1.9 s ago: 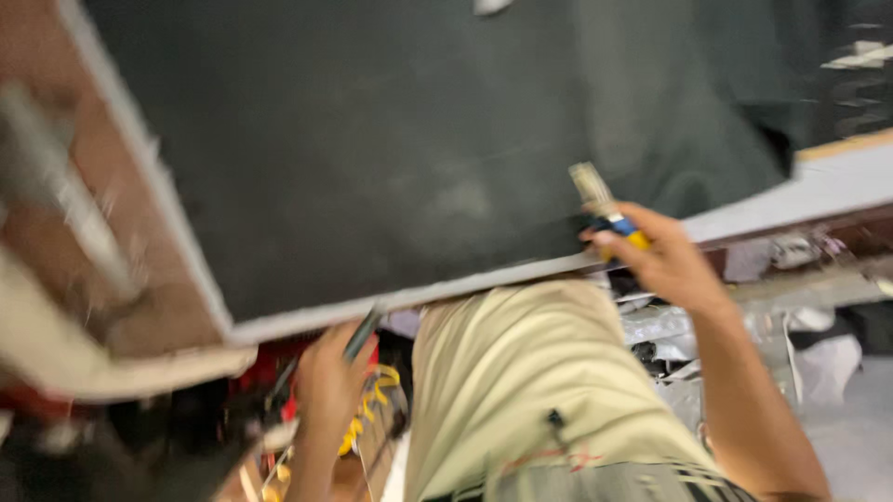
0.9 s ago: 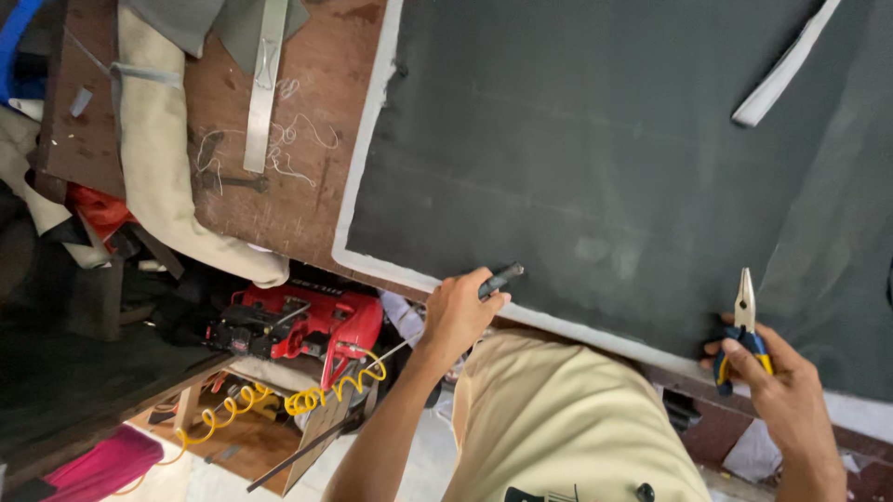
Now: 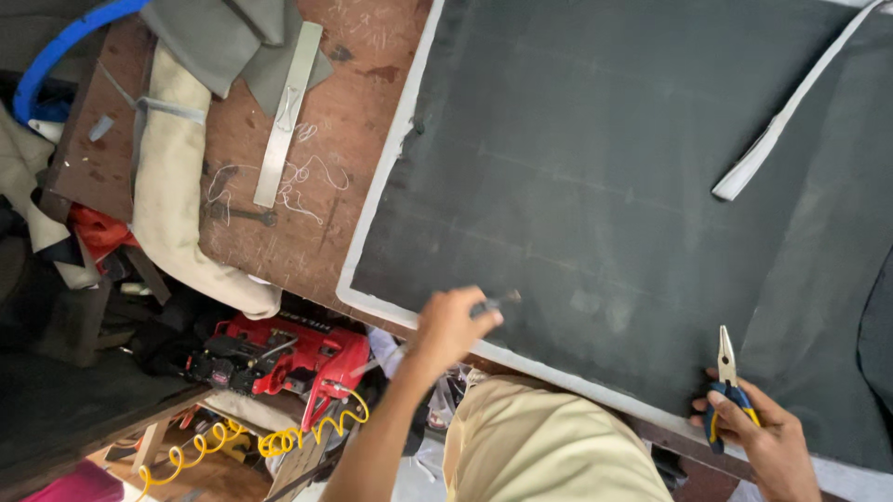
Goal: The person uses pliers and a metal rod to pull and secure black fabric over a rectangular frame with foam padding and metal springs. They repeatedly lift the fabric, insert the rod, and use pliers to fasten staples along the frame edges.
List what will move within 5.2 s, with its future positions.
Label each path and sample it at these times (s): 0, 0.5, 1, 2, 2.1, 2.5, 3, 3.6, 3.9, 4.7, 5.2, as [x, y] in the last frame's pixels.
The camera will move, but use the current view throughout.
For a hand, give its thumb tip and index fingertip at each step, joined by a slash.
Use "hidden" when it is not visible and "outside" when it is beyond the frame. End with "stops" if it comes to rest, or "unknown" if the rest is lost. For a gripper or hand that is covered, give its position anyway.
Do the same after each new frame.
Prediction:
needle-nose pliers with blue and yellow handles: [728, 388] [706, 379] [696, 390] [692, 390] [696, 386] [706, 381] [704, 379] [708, 389] [706, 377] [710, 381] [702, 375]
screwdriver-like metal rod with black handle: [444, 326] [391, 180] [396, 179] [406, 170] [409, 170] [416, 158] [415, 159] [418, 168] [400, 177] [415, 139] [408, 159]
left hand: [497, 309]/[479, 303] [423, 146]/[404, 118] [427, 150]/[411, 128] [435, 146]/[421, 124] [438, 142]/[425, 120] [447, 130]/[435, 107] [445, 135]/[433, 112] [444, 144]/[431, 122] [431, 151]/[414, 129] [429, 142]/[412, 123] [436, 136]/[426, 110]
right hand: [716, 394]/[715, 378] [696, 387]/[694, 369] [687, 394]/[684, 375] [686, 397]/[683, 379] [690, 396]/[685, 376] [701, 388]/[694, 368] [699, 388]/[689, 370] [701, 396]/[689, 376] [704, 387]/[691, 371] [707, 390]/[692, 374] [699, 385]/[688, 369]

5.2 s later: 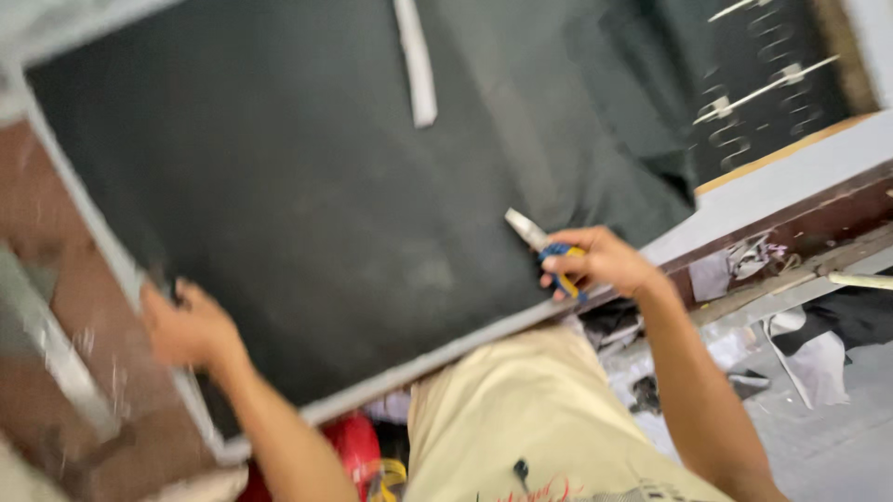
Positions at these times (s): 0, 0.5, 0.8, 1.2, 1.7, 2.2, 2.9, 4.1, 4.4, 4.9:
needle-nose pliers with blue and yellow handles: [548, 251] [551, 241] [551, 236] [556, 231] [563, 228] [571, 218] [573, 215] [569, 221] [566, 220] [554, 216]
screwdriver-like metal rod with black handle: [181, 328] [182, 304] [182, 298] [185, 293] [188, 286] [265, 296] [382, 320] [320, 343] [312, 348] [162, 364]
left hand: [184, 288]/[147, 282] [186, 270]/[151, 262] [185, 269]/[151, 260] [189, 258]/[155, 250] [192, 250]/[160, 241] [294, 278]/[295, 292] [420, 298]/[404, 289] [355, 307]/[336, 303] [342, 312]/[326, 307] [161, 335]/[143, 342]
right hand: [550, 263]/[539, 254] [550, 254]/[537, 241] [549, 250]/[539, 236] [554, 245]/[545, 229] [560, 243]/[550, 227] [567, 232]/[557, 219] [570, 227]/[561, 213] [568, 233]/[557, 223] [566, 233]/[555, 221] [555, 228]/[546, 220]

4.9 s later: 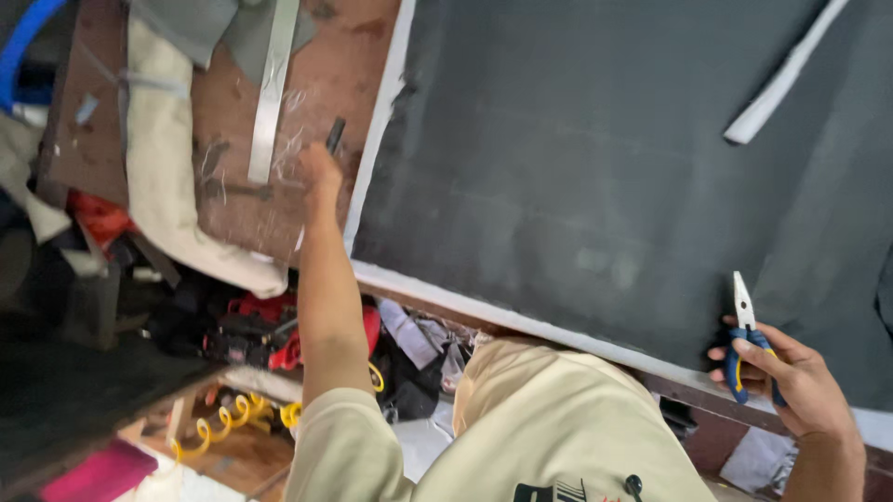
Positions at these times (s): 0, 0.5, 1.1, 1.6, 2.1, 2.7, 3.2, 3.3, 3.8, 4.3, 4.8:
needle-nose pliers with blue and yellow handles: [746, 332] [765, 359] [783, 468] [743, 453] [709, 425] [699, 404] [683, 405] [678, 402] [697, 438] [695, 420] [698, 425]
screwdriver-like metal rod with black handle: [322, 170] [366, 144] stops
large black fabric sheet: [677, 146] [677, 146] [675, 182] [670, 185] [674, 196] [668, 203] [665, 196] [661, 194] [699, 219] [690, 213] [702, 219]
left hand: [335, 148]/[320, 143] [488, 165]/[487, 156] [752, 394]/[759, 386] [743, 377]/[752, 374] [758, 365]/[751, 355] [774, 375]/[765, 364] [760, 373]/[754, 363] [760, 371]/[753, 360] [756, 369]/[749, 358] [808, 399]/[797, 388] [846, 431]/[833, 417]
right hand: [741, 343]/[730, 327] [757, 368]/[746, 347] [759, 481]/[760, 451] [736, 483]/[744, 440] [706, 459]/[711, 400] [702, 434]/[715, 399] [670, 424]/[660, 410] [666, 422]/[653, 406] [687, 455]/[684, 409] [685, 458]/[717, 413] [693, 453]/[719, 420]

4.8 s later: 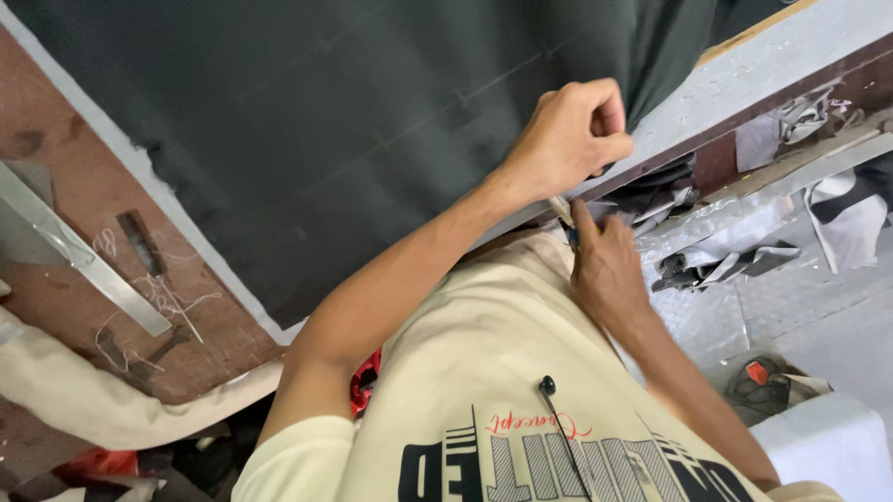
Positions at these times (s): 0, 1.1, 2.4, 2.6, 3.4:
needle-nose pliers with blue and yellow handles: [567, 223] [585, 224] [582, 231] [560, 237] [539, 252]
large black fabric sheet: [412, 56] [414, 54] [423, 55] [423, 57] [442, 62]
left hand: [625, 140]/[606, 140] [621, 115]/[604, 115] [641, 94]/[617, 94] [648, 87]/[624, 87] [689, 103]/[659, 99]
right hand: [581, 249]/[577, 204] [585, 247]/[579, 208] [582, 252]/[573, 215] [578, 257]/[566, 215] [535, 263]/[526, 264]

